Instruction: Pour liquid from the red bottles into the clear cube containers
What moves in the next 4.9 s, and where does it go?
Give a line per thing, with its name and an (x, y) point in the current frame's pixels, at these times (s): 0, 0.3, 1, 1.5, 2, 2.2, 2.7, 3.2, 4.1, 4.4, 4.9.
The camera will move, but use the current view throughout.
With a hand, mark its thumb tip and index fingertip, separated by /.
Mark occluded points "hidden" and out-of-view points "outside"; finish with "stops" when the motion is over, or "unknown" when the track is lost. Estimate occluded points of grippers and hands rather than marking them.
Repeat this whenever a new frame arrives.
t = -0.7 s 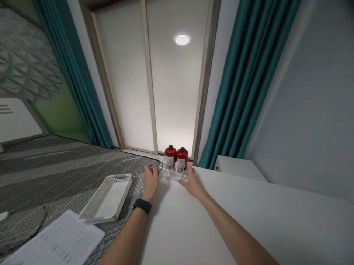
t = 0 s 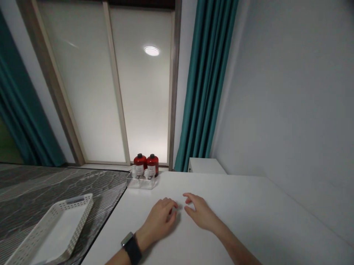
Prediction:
left hand: (174, 213)/(178, 211) (181, 219)/(186, 217) (177, 217)/(183, 209) (178, 222)/(183, 210) (178, 222)/(184, 211) (178, 222)/(183, 211) (178, 222)/(183, 211) (177, 223)/(183, 212) (160, 197)/(163, 201) (158, 196)/(160, 201) (158, 198)/(159, 202)
right hand: (186, 208)/(181, 197) (196, 211)/(190, 203) (196, 221)/(187, 211) (196, 222)/(188, 212) (196, 222)/(188, 211) (196, 222)/(188, 211) (196, 222)/(188, 211) (196, 223)/(187, 212) (179, 191)/(175, 184) (158, 168)/(162, 161) (149, 162)/(152, 157)

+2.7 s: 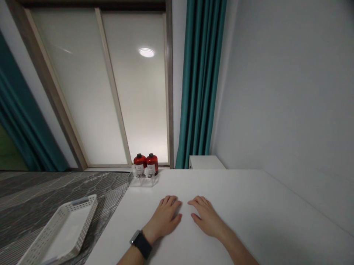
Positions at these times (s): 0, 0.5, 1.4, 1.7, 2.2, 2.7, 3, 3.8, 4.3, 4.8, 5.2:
red bottle with black cap: (152, 164) (152, 164) (152, 164) (152, 164) (152, 163) (167, 172) (175, 191) (180, 203) (180, 201) (181, 204) (181, 206)
left hand: (178, 216)/(183, 205) (177, 217)/(183, 206) (160, 194)/(163, 197) (158, 192)/(160, 197) (158, 194)/(159, 198) (159, 195)/(163, 185) (168, 202)/(167, 183) (172, 204)/(175, 189) (173, 202)/(177, 189) (151, 186)/(152, 176) (148, 186)/(149, 175)
right hand: (195, 215)/(187, 205) (195, 216)/(187, 206) (178, 187)/(174, 181) (158, 167)/(162, 160) (148, 161)/(151, 156) (164, 170)/(167, 163) (172, 190)/(174, 179) (187, 202)/(183, 188) (191, 196)/(184, 189) (191, 197)/(184, 193) (190, 199)/(185, 196)

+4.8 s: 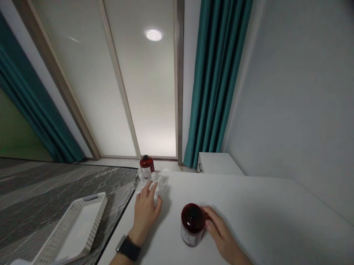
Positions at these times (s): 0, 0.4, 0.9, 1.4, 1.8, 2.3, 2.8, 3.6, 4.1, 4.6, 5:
clear cube container: (159, 183) (156, 185) (170, 191) (186, 195) (186, 195) (184, 196) (191, 197) (200, 212) (202, 223) (199, 226) (201, 223)
red bottle with black cap: (192, 225) (193, 225) (192, 224) (189, 225) (181, 231) (163, 216) (161, 205) (171, 197) stops
white pump dispenser top: (155, 176) (154, 176) (170, 183) (185, 189) (185, 189) (184, 189) (190, 190) (201, 204) (198, 214) (197, 215) (201, 214)
left hand: (158, 195)/(158, 184) (154, 194)/(156, 182) (166, 204)/(172, 190) (173, 213)/(177, 197) (183, 246)/(183, 209) (166, 217)/(165, 198) (162, 202)/(160, 187) (165, 194)/(160, 179) (193, 224)/(195, 206) (197, 219)/(198, 215) (198, 226)/(199, 210)
right hand: (205, 219)/(196, 211) (204, 219)/(197, 212) (204, 218)/(195, 212) (200, 221)/(193, 215) (195, 229)/(187, 221) (191, 208)/(191, 190) (190, 205)/(192, 187) (202, 219)/(202, 197) (202, 231)/(200, 202) (200, 235)/(200, 200) (205, 233)/(202, 199)

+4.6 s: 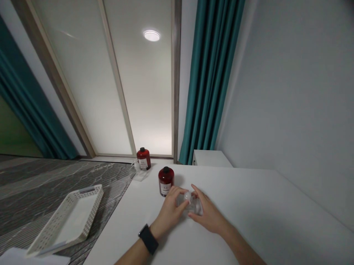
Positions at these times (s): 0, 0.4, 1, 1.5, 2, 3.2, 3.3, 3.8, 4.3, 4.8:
white pump dispenser top: (188, 196) (192, 195) (192, 195) (194, 192) stops
left hand: (189, 200)/(190, 196) (189, 205)/(190, 192) (191, 208)/(188, 193) (193, 204)/(191, 190) (193, 204)/(190, 188) (193, 205)/(191, 190) (192, 206)/(191, 190) (193, 206)/(192, 190) (192, 206)/(192, 190) (194, 210)/(191, 189)
right hand: (191, 215)/(192, 186) (196, 213)/(194, 185) (202, 200)/(195, 186) (199, 200)/(196, 185) (194, 193)/(189, 180) (196, 196)/(199, 179) (198, 198)/(198, 179) (193, 199)/(195, 180) (195, 200)/(194, 181) (196, 197)/(195, 182)

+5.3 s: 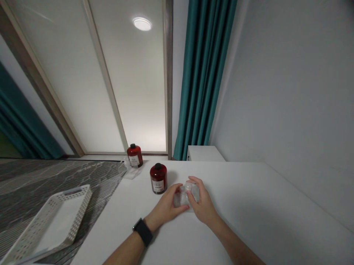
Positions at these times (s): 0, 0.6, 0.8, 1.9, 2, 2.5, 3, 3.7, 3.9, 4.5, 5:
white pump dispenser top: (189, 187) (196, 183) (198, 182) (202, 178) (203, 178) (202, 179) (202, 178) (208, 179) (209, 180) stops
right hand: (189, 191)/(188, 179) (194, 184)/(193, 176) (197, 182)/(196, 175) (201, 177)/(201, 170) (200, 178)/(201, 170) (201, 177)/(199, 170) (200, 179)/(199, 170) (206, 176)/(208, 175) (206, 178)/(210, 178) (206, 187)/(207, 181) (208, 184)/(209, 182)

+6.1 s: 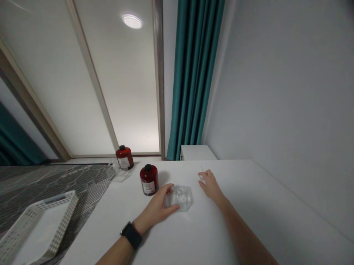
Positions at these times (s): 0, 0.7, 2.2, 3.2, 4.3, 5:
clear cube container: (180, 198) (179, 198) (177, 195) (182, 185) (181, 180) (181, 180)
red bottle with black cap: (149, 180) (149, 180) (149, 180) (152, 184) (166, 191) (177, 201)
left hand: (176, 206)/(174, 186) (176, 206)/(174, 186) (168, 197)/(167, 183) (158, 186)/(152, 172) (167, 200)/(166, 179) (174, 211)/(177, 188)
right hand: (201, 181)/(197, 176) (202, 179)/(198, 174) (184, 201)/(181, 190) (185, 185)/(184, 177) (183, 189)/(178, 182) (183, 191)/(178, 186)

